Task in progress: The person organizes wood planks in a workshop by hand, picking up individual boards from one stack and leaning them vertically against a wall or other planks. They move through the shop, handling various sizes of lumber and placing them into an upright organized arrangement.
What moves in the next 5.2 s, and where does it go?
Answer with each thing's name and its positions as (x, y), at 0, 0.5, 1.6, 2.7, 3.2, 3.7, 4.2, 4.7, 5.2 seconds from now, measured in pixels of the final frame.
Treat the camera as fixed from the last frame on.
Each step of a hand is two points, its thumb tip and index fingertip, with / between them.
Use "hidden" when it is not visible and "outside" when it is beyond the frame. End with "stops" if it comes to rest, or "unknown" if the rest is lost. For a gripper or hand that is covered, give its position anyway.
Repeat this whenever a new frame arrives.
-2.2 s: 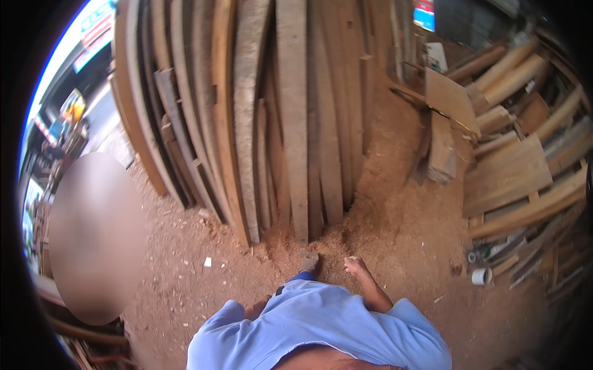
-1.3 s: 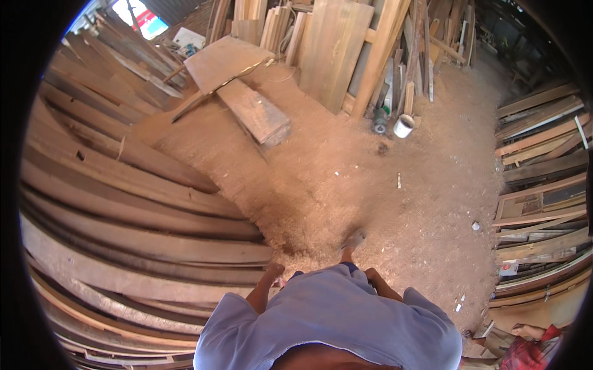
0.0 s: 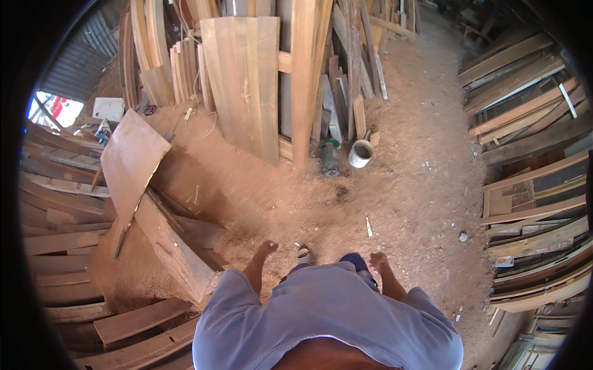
left hand: (276, 247)/(274, 251) (293, 237)/(291, 244) (279, 195)/(278, 201) (271, 219)/(271, 221) (218, 188)/(218, 196) (155, 176)/(146, 188) (147, 176)/(138, 185) (142, 186)/(136, 198) (142, 195)/(139, 208)
right hand: (364, 260)/(366, 262) (367, 220)/(368, 222) (362, 188)/(364, 189) (275, 142)/(278, 143) (248, 130)/(252, 131) (241, 120)/(244, 123) (212, 121)/(215, 122) (185, 114)/(188, 115) (191, 106)/(193, 106)

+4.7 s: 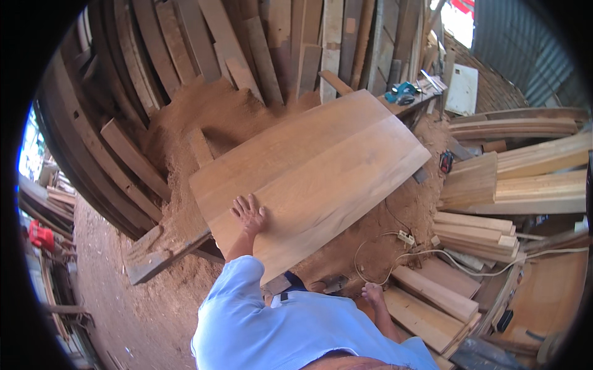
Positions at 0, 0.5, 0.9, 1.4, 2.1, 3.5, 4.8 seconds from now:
left hand: (261, 209)/(248, 196) (255, 204)/(239, 196) (252, 191)/(233, 193) (345, 167)/(330, 156) (352, 161)/(337, 151) (378, 163)/(363, 155) (423, 151)/(420, 153)
right hand: (366, 284)/(363, 287) (381, 288)/(379, 292) (394, 262)/(393, 266) (412, 224)/(408, 228) (440, 235)/(438, 238) (461, 183)/(460, 187) (467, 169)/(467, 172)

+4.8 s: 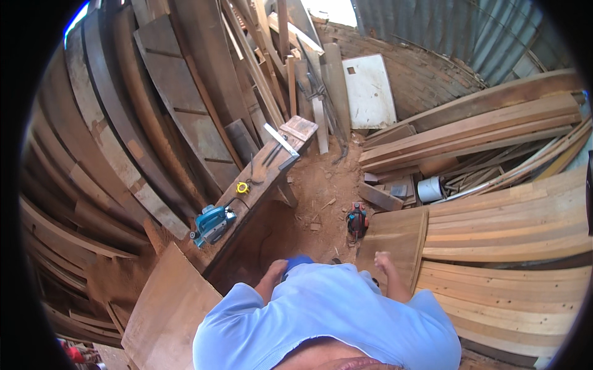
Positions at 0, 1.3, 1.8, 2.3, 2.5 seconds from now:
left hand: (285, 268)/(284, 267) (308, 148)/(306, 148) (326, 129)/(322, 132) (306, 92)/(297, 92) (298, 60)/(287, 55)
right hand: (375, 254)/(373, 260) (360, 172)/(362, 175) (376, 151)/(375, 153) (366, 142)/(367, 146) (372, 132)/(371, 136)

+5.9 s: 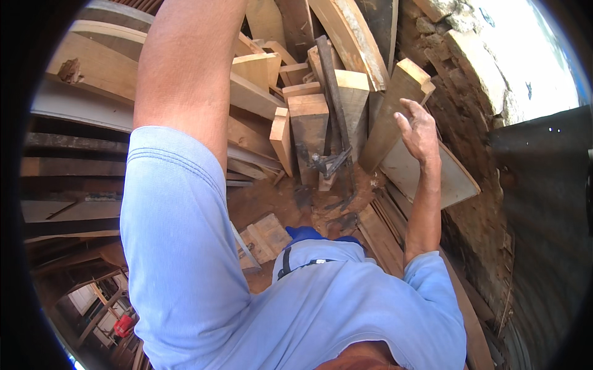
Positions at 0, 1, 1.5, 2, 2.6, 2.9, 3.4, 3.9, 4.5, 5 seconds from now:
short wooden board with tenon end: (282, 139) (282, 139) (282, 139) (282, 139) (287, 151) (285, 166) (305, 180) (295, 182) stops
long notched wooden plank: (116, 76) (116, 76) (116, 76) (116, 76) (116, 76) (116, 76) (116, 76) (116, 76) (160, 138) (115, 247)
long dark metal bar clamp: (339, 116) (345, 118) (344, 128) stops
right hand: (400, 114)/(405, 99) (323, 60)/(336, 56) (355, 141)/(363, 131) (357, 235)/(357, 236) (367, 249)/(365, 252) (358, 240)/(356, 242) (340, 210)/(348, 196) (292, 189)/(309, 170) stops

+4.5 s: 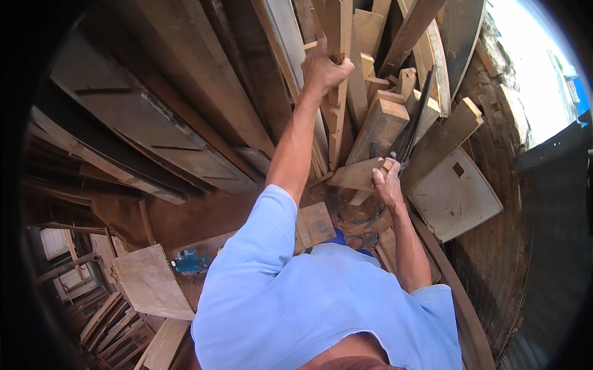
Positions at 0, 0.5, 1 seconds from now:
long notched wooden plank: (338, 55) (313, 77) (284, 87)
left hand: (348, 60)/(337, 50) (345, 113)/(339, 90) (218, 82)/outside

